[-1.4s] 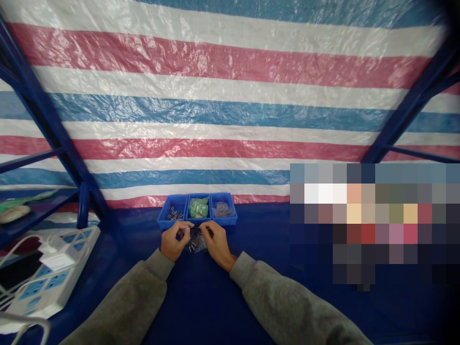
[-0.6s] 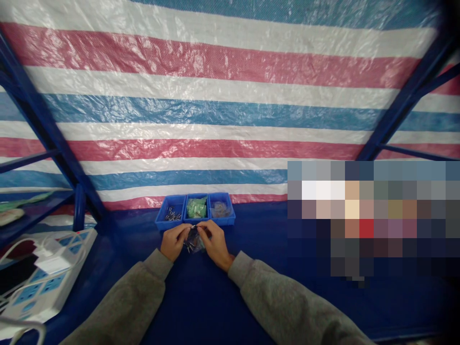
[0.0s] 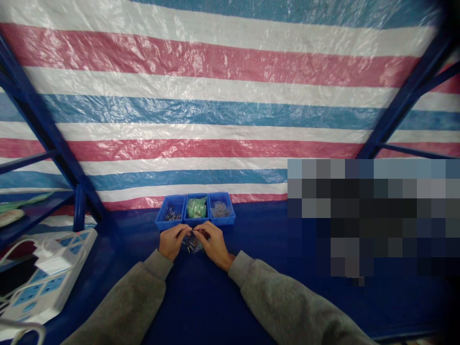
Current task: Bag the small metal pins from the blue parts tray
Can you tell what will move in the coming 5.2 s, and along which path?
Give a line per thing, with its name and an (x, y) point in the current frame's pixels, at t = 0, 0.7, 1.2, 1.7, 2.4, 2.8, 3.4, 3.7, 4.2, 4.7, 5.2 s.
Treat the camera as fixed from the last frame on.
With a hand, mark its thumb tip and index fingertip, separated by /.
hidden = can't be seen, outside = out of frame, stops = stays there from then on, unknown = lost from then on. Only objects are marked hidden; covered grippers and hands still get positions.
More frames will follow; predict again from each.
right hand: (197, 232)/(194, 233) (203, 227)/(199, 228) (199, 230)/(197, 235) (201, 228)/(197, 233) (206, 225)/(199, 228) (198, 232)/(194, 233) (200, 229)/(198, 233) (199, 230)/(197, 233) (200, 229)/(197, 235) stops

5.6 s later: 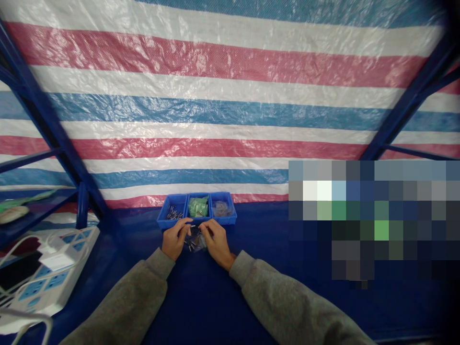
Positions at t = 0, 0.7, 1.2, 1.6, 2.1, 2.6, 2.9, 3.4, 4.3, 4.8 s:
left hand: (189, 226)/(192, 220) (194, 229)/(195, 225) (189, 226)/(190, 224) (191, 227)/(193, 223) (191, 227)/(191, 227) (193, 228)/(191, 223) (192, 228)/(192, 223) (193, 228)/(193, 230) stops

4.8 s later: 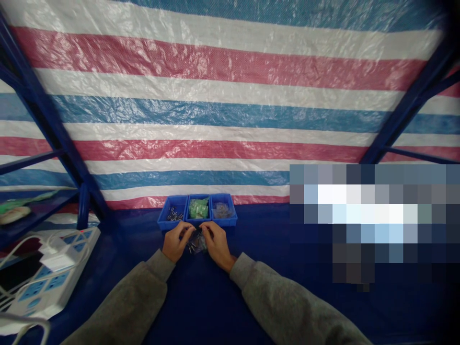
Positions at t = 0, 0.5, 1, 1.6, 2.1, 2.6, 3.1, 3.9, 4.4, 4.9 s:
right hand: (206, 227)/(199, 229) (205, 228)/(199, 229) (205, 228)/(199, 229) (199, 234)/(195, 232) (202, 230)/(199, 235) (200, 232)/(199, 243) (204, 228)/(202, 240) (203, 229)/(199, 233) (198, 235)/(196, 237) (199, 233)/(197, 234)

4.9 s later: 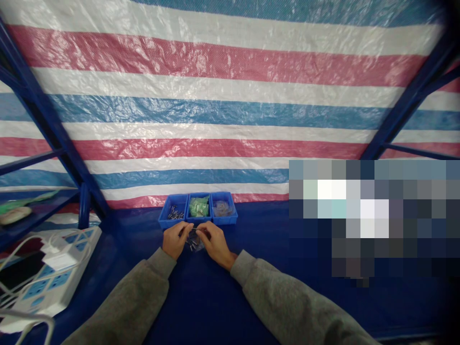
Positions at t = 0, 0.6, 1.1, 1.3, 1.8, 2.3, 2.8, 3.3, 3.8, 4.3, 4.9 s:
left hand: (192, 226)/(192, 232) (192, 227)/(194, 230) (194, 229)/(195, 230) (195, 229)/(195, 229) (194, 229)/(195, 230) (191, 227)/(192, 225) (189, 225)/(189, 223) (190, 226)/(193, 222) (189, 227)/(197, 222) (192, 227)/(195, 218) (195, 230)/(197, 228)

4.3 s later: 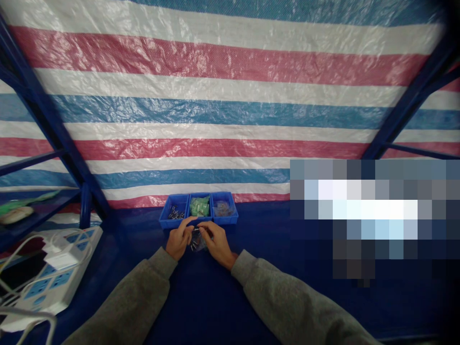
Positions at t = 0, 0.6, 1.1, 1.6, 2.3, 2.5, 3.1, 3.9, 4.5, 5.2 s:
left hand: (192, 227)/(196, 218) (196, 230)/(198, 228) (194, 229)/(194, 237) (192, 227)/(192, 231) (194, 229)/(197, 228) (196, 230)/(196, 221) (194, 229)/(196, 222) (192, 227)/(191, 237) (192, 229)/(194, 224) (194, 230)/(199, 226)

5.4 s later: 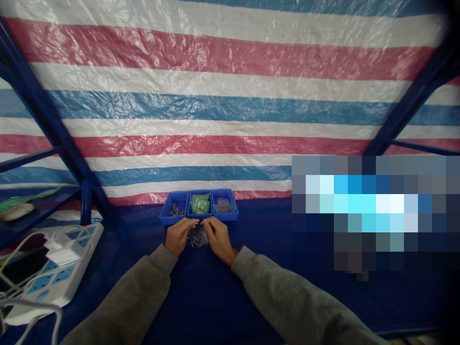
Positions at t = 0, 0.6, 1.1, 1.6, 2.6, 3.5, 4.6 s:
left hand: (192, 225)/(200, 221) (195, 226)/(198, 223) (180, 212)/(180, 208) (193, 231)/(194, 229) (196, 234)/(197, 231) (196, 226)/(197, 225) (195, 225)/(195, 227)

